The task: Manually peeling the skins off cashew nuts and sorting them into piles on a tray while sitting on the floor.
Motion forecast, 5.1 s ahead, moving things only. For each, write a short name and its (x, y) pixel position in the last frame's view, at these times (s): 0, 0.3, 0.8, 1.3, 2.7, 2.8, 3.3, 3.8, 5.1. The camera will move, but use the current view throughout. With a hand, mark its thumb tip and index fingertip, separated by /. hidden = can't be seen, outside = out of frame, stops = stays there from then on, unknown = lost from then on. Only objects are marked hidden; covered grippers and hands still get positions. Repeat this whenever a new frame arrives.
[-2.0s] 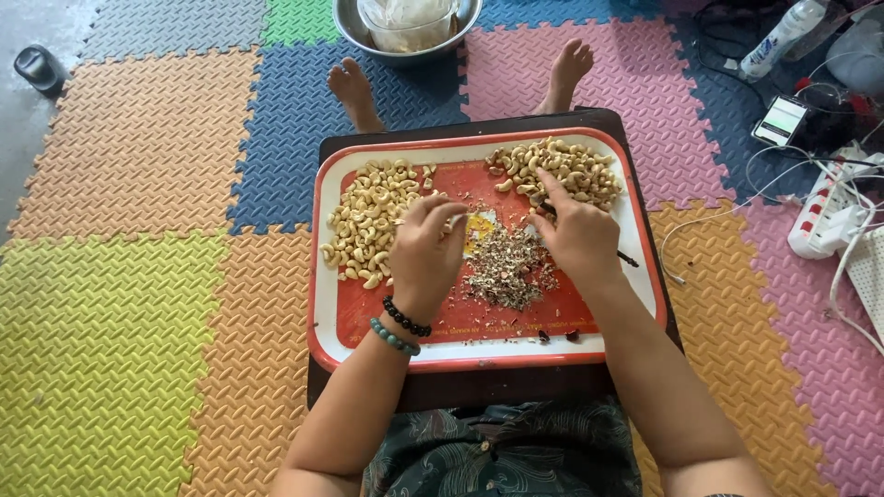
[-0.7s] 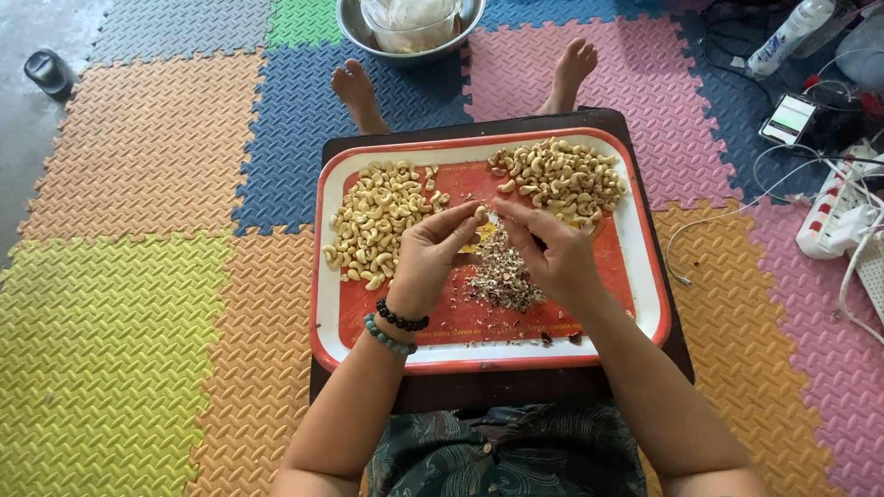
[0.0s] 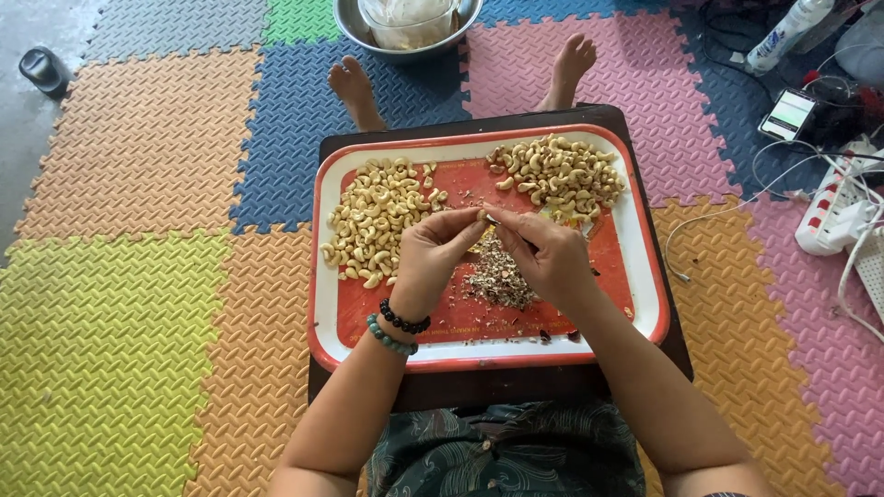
small black-handled peeling knife: (535, 244) (537, 245) (528, 241) (530, 240) (531, 240) (529, 242) (609, 197) (584, 218) (529, 242)
cashew nut: hidden hidden hidden hidden hidden hidden hidden (557, 220) (482, 212)
left hand: (483, 226)/(477, 210) (484, 225)/(479, 213) (486, 227)/(478, 214) (483, 221)/(480, 208) (489, 228)/(479, 217) (489, 228)/(480, 215) (457, 214)/(462, 202) (474, 227)/(476, 214) (481, 224)/(480, 202)
right hand: (495, 226)/(484, 206) (501, 223)/(487, 206) (497, 229)/(489, 204) (503, 221)/(493, 201) (502, 220)/(493, 204) (498, 227)/(490, 208) (588, 194)/(598, 148) (557, 224)/(558, 179) (497, 231)/(492, 205)

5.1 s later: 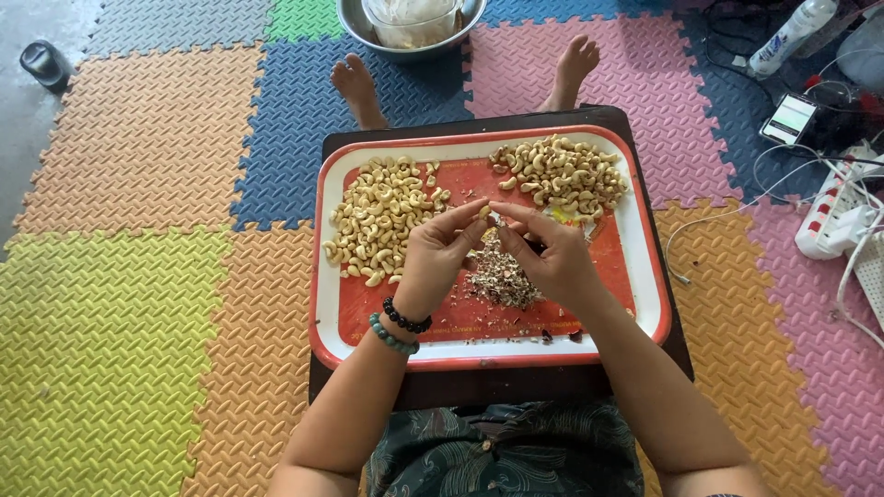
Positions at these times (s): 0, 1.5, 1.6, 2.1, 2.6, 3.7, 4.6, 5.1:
small black-handled peeling knife: (532, 242) (532, 241) (532, 241) (535, 243) (536, 241) (532, 240) (564, 220) (594, 207)
left hand: (484, 224)/(482, 201) (481, 222)/(483, 201) (484, 223)/(483, 200) (484, 225)/(484, 210) (480, 219)/(484, 204) (481, 219)/(486, 203) (466, 212)/(484, 208) (405, 196)/(385, 185)
right hand: (500, 230)/(495, 204) (498, 229)/(494, 205) (499, 229)/(494, 205) (504, 226)/(491, 207) (508, 220)/(494, 198) (501, 226)/(491, 204) (539, 198)/(530, 177) (576, 209)/(581, 163)

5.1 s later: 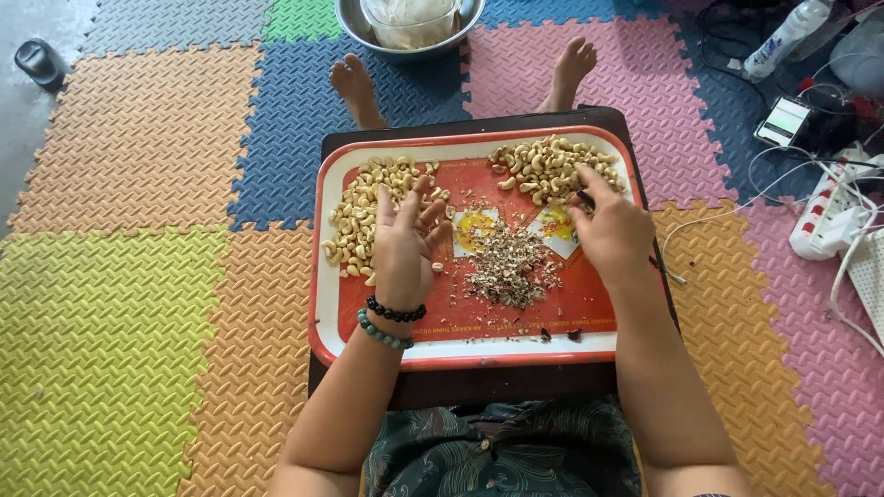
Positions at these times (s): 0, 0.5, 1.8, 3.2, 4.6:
small black-handled peeling knife: (594, 208) (585, 209) (537, 242) stops
cashew nut: hidden (558, 209) (492, 217) (491, 216) (485, 219)
left hand: (406, 196)/(386, 185) (476, 225)/(480, 200) (486, 229)/(487, 213) (485, 224)/(490, 213) (478, 221)/(482, 207)
right hand: (575, 211)/(581, 165) (567, 207)/(568, 165) (505, 234)/(497, 207) (503, 231)/(496, 207) (500, 236)/(491, 221)

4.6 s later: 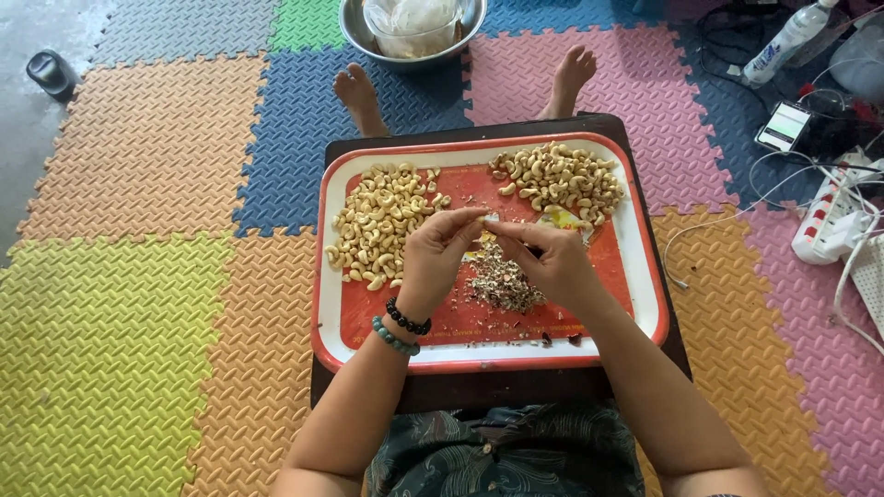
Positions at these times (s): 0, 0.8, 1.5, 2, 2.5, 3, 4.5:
left hand: (476, 223)/(480, 209) (474, 220)/(479, 207) (482, 229)/(483, 201) (480, 231)/(482, 211) (483, 232)/(484, 216) (482, 232)/(483, 211) (484, 241)/(488, 213)

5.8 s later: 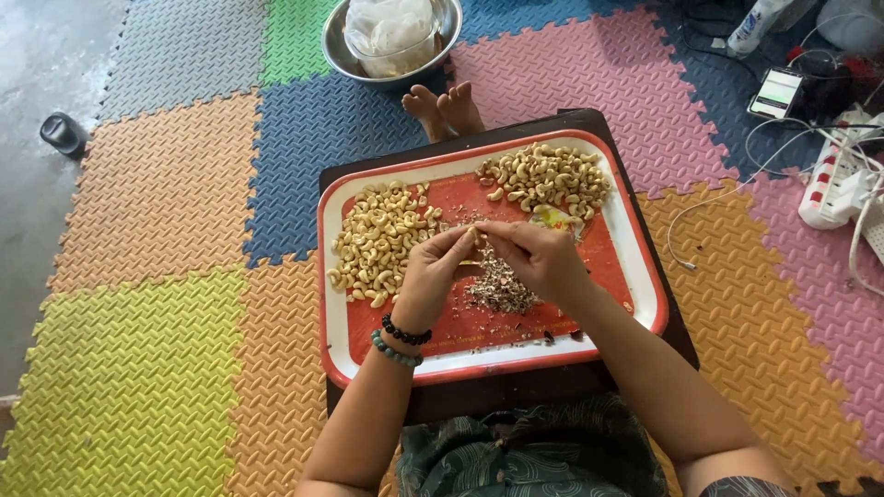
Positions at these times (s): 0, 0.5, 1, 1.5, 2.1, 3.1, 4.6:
small black-handled peeling knife: (525, 250) (535, 248) (523, 246) (541, 234) (527, 252) (577, 228) (525, 244)
cashew nut: hidden hidden hidden hidden hidden (531, 218) (466, 227)
left hand: (469, 234)/(478, 226) (468, 236)/(479, 228) (469, 229)/(479, 219) (462, 227)/(473, 213) (480, 243)/(472, 230) (490, 257)/(489, 243) (458, 228)/(456, 224)
right hand: (492, 237)/(480, 222) (495, 238)/(482, 229) (493, 243)/(482, 223) (511, 220)/(498, 207) (494, 243)/(484, 230) (544, 221)/(535, 177) (502, 239)/(493, 207)

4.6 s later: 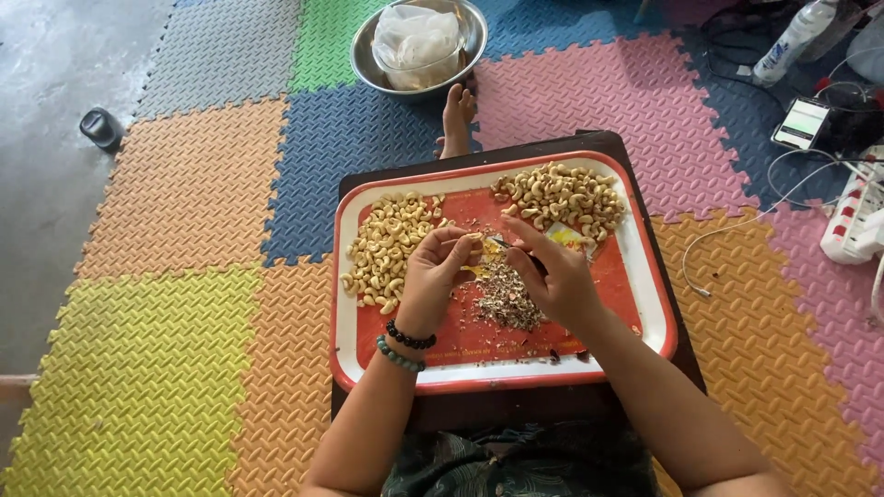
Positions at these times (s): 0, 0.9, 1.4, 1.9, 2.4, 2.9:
right hand: (511, 253)/(504, 220) (515, 245)/(512, 211) (522, 238)/(519, 208) (524, 241)/(518, 211) (508, 244)/(501, 215) (516, 242)/(509, 214)

